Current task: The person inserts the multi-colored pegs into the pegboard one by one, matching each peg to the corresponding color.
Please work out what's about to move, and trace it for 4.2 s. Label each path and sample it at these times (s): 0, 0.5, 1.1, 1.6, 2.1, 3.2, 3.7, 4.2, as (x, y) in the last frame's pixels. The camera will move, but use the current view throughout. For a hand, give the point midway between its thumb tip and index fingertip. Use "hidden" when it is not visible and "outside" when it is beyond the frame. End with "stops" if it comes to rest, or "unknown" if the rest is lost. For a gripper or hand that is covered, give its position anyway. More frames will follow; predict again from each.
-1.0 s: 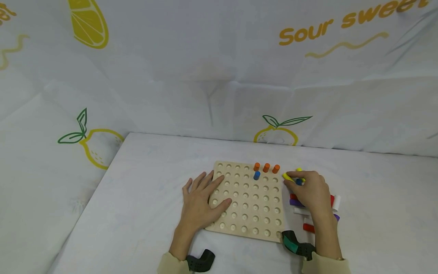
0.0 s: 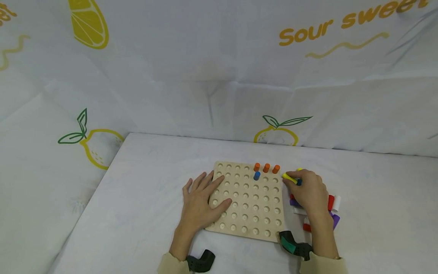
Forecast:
yellow peg: (289, 178) (288, 174) (284, 170) (277, 171) (271, 173) (263, 176) (265, 176) (261, 179)
right hand: (291, 179) (292, 174) (288, 169) (280, 172) (274, 176) (266, 180) (268, 179) (264, 183)

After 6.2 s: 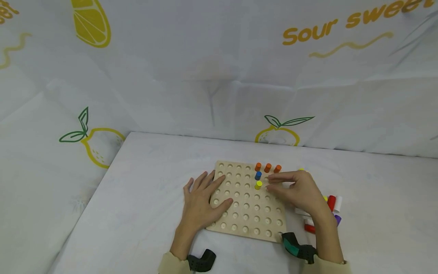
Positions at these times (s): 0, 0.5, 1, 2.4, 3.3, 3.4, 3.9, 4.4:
blue peg: hidden hidden (301, 187) (297, 183) (290, 173) (288, 172) (275, 174) (267, 175)
right hand: (272, 185) (296, 183) (308, 184) (296, 185) (293, 175) (291, 174) (278, 177) (272, 177)

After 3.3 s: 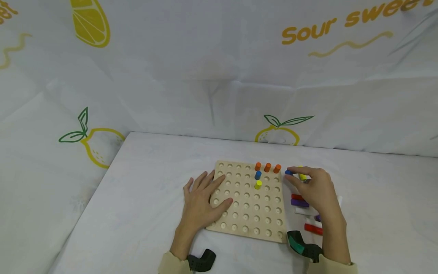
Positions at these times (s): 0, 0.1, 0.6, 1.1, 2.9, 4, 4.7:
blue peg: (289, 173) (288, 172) (275, 173) (267, 174) stops
right hand: (292, 174) (291, 174) (278, 176) (272, 176) (296, 180) (317, 186) (314, 186)

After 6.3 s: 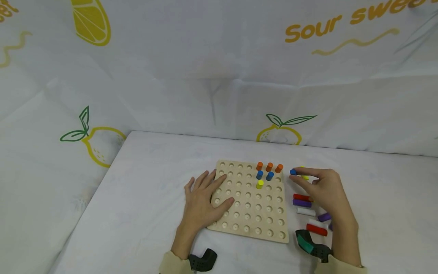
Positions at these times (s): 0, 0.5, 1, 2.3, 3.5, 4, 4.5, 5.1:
blue peg: (294, 172) (285, 173) (279, 175) stops
right hand: (298, 175) (289, 177) (284, 178) (288, 180) (313, 175) (311, 181) (305, 182) (305, 182)

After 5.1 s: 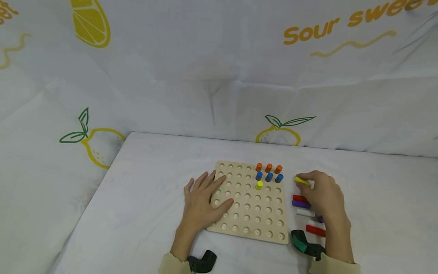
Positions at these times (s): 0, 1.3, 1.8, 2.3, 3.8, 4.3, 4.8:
yellow peg: (302, 181) (282, 181) (270, 184) stops
yellow peg: (316, 200) (316, 200) (316, 200) (316, 200) (316, 200) (321, 201) (315, 191)
right hand: (304, 183) (287, 185) (275, 187) (272, 191) (320, 198) (323, 200) (316, 192)

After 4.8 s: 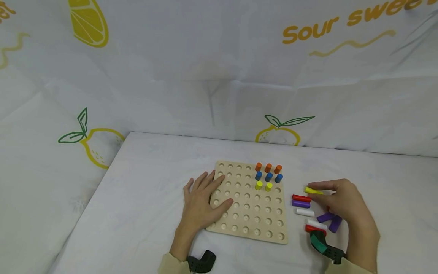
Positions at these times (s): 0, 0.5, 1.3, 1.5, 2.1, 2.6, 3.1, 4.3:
yellow peg: (314, 191) (313, 187) (292, 180) (289, 181) (281, 184) (277, 186) stops
right hand: (316, 192) (313, 188) (295, 183) (293, 184) (287, 186) (281, 188) (285, 188) (312, 187)

